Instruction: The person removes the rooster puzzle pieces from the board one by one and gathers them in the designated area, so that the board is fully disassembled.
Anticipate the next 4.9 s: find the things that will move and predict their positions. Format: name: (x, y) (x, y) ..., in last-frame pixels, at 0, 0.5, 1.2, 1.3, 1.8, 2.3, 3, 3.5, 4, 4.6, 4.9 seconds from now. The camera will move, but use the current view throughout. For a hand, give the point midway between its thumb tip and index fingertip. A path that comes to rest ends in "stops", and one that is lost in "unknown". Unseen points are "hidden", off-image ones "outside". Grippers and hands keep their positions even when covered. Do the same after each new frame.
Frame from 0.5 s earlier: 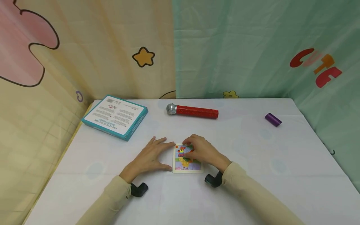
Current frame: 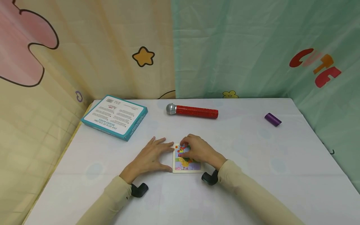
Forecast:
puzzle piece with sun and rooster face: (179, 150) (179, 150) (179, 150) (179, 150) (179, 150) (179, 149) (179, 149) (179, 149) (195, 149) (214, 148) (214, 146)

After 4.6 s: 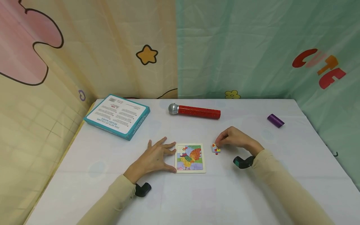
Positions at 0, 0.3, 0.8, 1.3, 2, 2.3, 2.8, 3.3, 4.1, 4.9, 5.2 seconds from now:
right hand: (215, 145) (217, 143) (217, 143) (203, 143) (186, 151) (186, 151) (187, 151) (185, 149) (186, 148) (186, 152) (186, 152)

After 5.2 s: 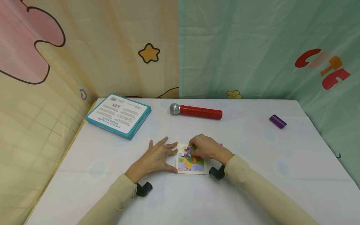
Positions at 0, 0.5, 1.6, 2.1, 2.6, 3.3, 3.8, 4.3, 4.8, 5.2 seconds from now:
light blue puzzle piece with red comb: (190, 149) (189, 149) (222, 148) (230, 147) stops
right hand: (188, 152) (188, 149) (221, 145) (231, 145) (232, 146) (226, 141) (199, 152) (197, 152) stops

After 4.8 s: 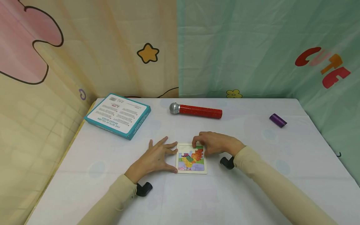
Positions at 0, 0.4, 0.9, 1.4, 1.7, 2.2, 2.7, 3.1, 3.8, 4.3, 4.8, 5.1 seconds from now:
green puzzle piece with red tail tip: (199, 150) (200, 150) (199, 150) (209, 148) (227, 147) (245, 148) stops
right hand: (198, 153) (196, 152) (196, 148) (207, 143) (225, 142) (242, 144) (242, 144) (242, 145) (242, 143) (221, 142) (190, 153) (185, 157)

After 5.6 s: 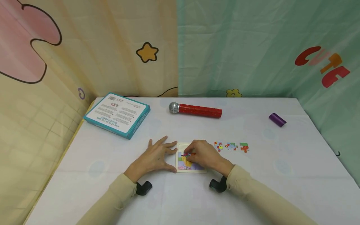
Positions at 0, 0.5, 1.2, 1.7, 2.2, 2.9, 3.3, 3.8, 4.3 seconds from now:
puzzle piece with rooster chest: (182, 157) (182, 157) (183, 157) (183, 157) (183, 157) (183, 156) (196, 158) (217, 158) (221, 158)
right hand: (184, 157) (184, 156) (184, 157) (184, 158) (184, 157) (185, 155) (199, 156) (218, 156) (221, 156)

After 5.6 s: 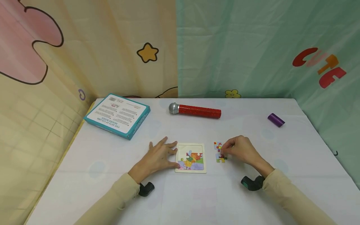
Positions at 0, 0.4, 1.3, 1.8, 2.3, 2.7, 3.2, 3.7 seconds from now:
puzzle piece with rooster body: (191, 157) (191, 157) (190, 158) (190, 157) (194, 157) (211, 157) (230, 159) (233, 159)
right hand: (221, 152) (203, 154) (192, 157) (192, 156) (197, 155) (213, 155) (232, 155) (234, 156)

